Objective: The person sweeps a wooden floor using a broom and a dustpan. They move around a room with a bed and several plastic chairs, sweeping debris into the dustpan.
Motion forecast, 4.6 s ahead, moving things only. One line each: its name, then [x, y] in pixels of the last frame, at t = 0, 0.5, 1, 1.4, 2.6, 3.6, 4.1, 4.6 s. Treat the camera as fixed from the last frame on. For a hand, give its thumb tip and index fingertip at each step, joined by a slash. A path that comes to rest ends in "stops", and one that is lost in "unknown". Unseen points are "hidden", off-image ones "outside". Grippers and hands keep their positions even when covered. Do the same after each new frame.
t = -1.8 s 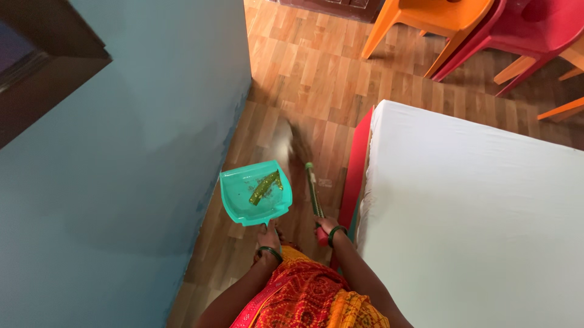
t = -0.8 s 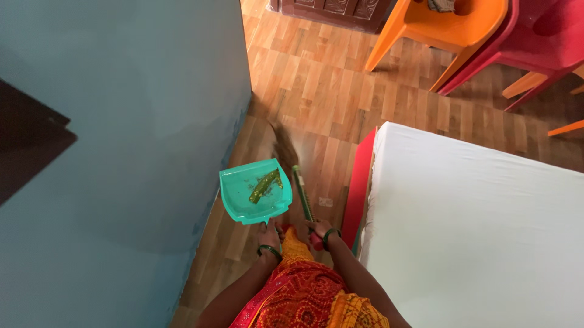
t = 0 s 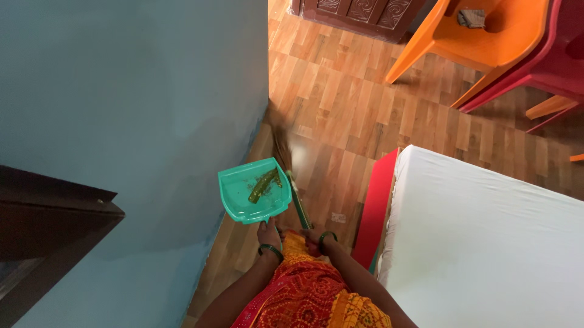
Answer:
teal plastic dustpan: [255, 190] [258, 177] [261, 151] [261, 145] [308, 94] [302, 79] [308, 76] [334, 65]
grass broom with green handle: [291, 180] [290, 223] [302, 160] [316, 127] [358, 106] [317, 118] [362, 121] [358, 82]
left hand: [270, 216]/[275, 223] [274, 202]/[278, 208] [278, 173]/[284, 179] [280, 165]/[286, 172] [313, 117]/[316, 125] [302, 102]/[300, 111] [306, 99]/[308, 105] [331, 87]/[332, 93]
right hand: [299, 228]/[302, 228] [312, 233]/[322, 231] [324, 185]/[333, 194] [321, 155]/[326, 164] [343, 143]/[355, 145] [309, 140]/[322, 141] [332, 128]/[330, 140] [338, 120]/[356, 119]

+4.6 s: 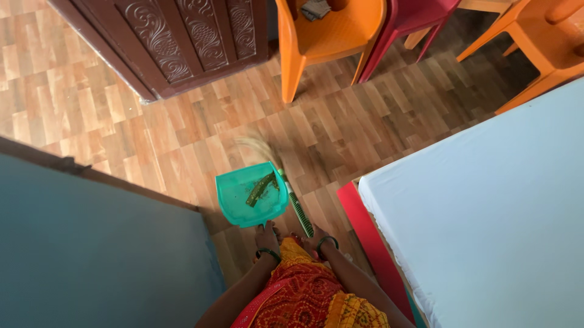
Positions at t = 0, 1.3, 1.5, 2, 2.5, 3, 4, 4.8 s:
teal plastic dustpan: [252, 194] [289, 147] [289, 139] [299, 118] [291, 112] [292, 106] [325, 83] [361, 76]
grass broom with green handle: [284, 179] [356, 156] [358, 161] [305, 157] [351, 151] [312, 139] [356, 101] [367, 117]
left hand: [268, 219]/[274, 225] [296, 172]/[299, 178] [294, 165]/[297, 171] [298, 143]/[300, 150] [289, 136]/[290, 143] [290, 129]/[292, 137] [322, 104]/[323, 111] [356, 97]/[355, 104]
right hand: [298, 237]/[310, 216] [328, 187]/[331, 195] [329, 181]/[329, 191] [297, 178]/[311, 175] [317, 163]/[315, 175] [293, 164]/[310, 165] [333, 136]/[345, 138] [350, 136]/[357, 140]

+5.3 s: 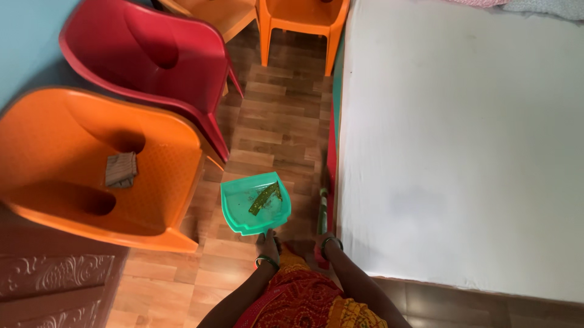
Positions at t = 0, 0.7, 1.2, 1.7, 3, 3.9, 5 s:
teal plastic dustpan: [255, 203] [255, 175] [243, 167] [251, 161] [274, 120] [276, 97] [267, 65]
grass broom with green handle: [324, 196] [285, 200] [292, 186] [285, 182] [325, 127] [328, 102] [311, 83]
left hand: [270, 228]/[276, 233] [264, 198]/[266, 206] [252, 191]/[256, 197] [259, 184]/[260, 194] [284, 141]/[285, 147] [284, 115]/[287, 123] [273, 82]/[276, 88]
right hand: [305, 235]/[312, 244] [283, 233]/[293, 225] [282, 223]/[292, 225] [283, 215]/[301, 209] [310, 158]/[314, 167] [307, 140]/[316, 149] [297, 116]/[306, 120]

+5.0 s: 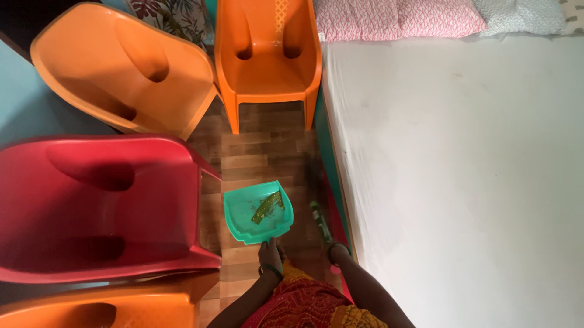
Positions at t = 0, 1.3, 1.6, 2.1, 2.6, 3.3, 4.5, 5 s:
teal plastic dustpan: [259, 212] [271, 168] [277, 159] [275, 149] [273, 120] [247, 109] [238, 146] [244, 151]
grass broom with green handle: [315, 209] [301, 190] [302, 146] [307, 159] [305, 113] [276, 135] [251, 109] [248, 114]
left hand: [272, 235]/[277, 242] [285, 189]/[290, 195] [291, 178]/[295, 185] [290, 167]/[296, 171] [287, 139]/[291, 143] [265, 125]/[269, 130] [261, 145]/[268, 145] [267, 147]/[274, 146]
right hand: [310, 264]/[320, 261] [321, 221]/[328, 216] [325, 196]/[334, 194] [326, 195]/[333, 197] [321, 160]/[331, 160] [300, 148]/[307, 149] [285, 129]/[293, 126] [292, 122]/[296, 118]

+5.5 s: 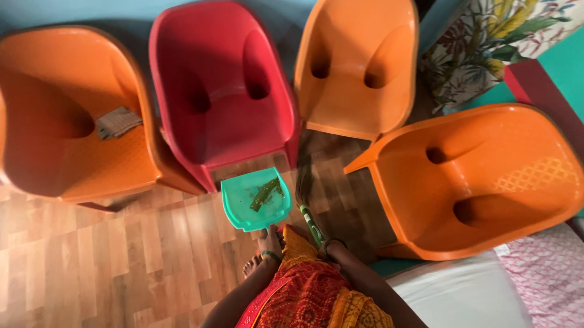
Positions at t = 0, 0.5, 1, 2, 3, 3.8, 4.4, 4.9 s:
teal plastic dustpan: [255, 200] [214, 216] [196, 224] [205, 248] [195, 267] [111, 316] [88, 317] [51, 319]
grass broom with green handle: [305, 210] [257, 213] [239, 197] [252, 182] [245, 222] [156, 234] [120, 244] [106, 239]
left hand: [271, 222]/[276, 227] [231, 239]/[237, 244] [216, 247]/[221, 250] [232, 259]/[239, 261] [221, 272]/[229, 272] [145, 315]/[155, 312] [122, 316]/[134, 313] [88, 313]/[99, 309]
right hand: [313, 257]/[324, 256] [262, 254]/[272, 252] [259, 255]/[270, 255] [281, 227]/[291, 223] [274, 262]/[282, 249] [180, 276]/[193, 275] [157, 281]/[171, 279] [127, 270]/[140, 270]

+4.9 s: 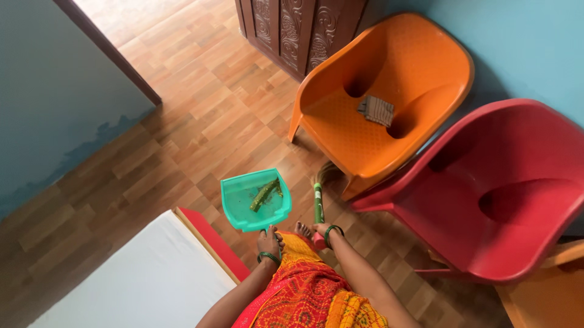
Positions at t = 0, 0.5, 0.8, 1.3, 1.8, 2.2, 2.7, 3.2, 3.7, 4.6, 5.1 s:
teal plastic dustpan: [255, 200] [265, 164] [261, 158] [245, 149] [228, 159] [225, 160] [198, 156] [182, 146] [190, 123] [211, 100] [209, 74]
grass broom with green handle: [318, 190] [332, 160] [323, 152] [314, 145] [275, 166] [297, 189] [236, 169] [252, 135] [226, 105] [241, 90] [272, 73]
left hand: [270, 222]/[275, 227] [279, 186]/[284, 190] [276, 178]/[281, 182] [257, 171]/[262, 176] [233, 182]/[238, 188] [229, 185]/[233, 191] [208, 178]/[213, 183] [196, 166]/[203, 171] [206, 141]/[213, 145] [225, 118]/[231, 122] [222, 91]/[229, 96]
right hand: [305, 223]/[307, 230] [320, 195]/[326, 203] [315, 188]/[321, 195] [311, 194]/[323, 195] [270, 221]/[282, 226] [269, 221]/[274, 230] [230, 188]/[236, 195] [235, 167]/[230, 170] [235, 145]/[241, 152] [249, 124]/[255, 131] [257, 95]/[260, 103]

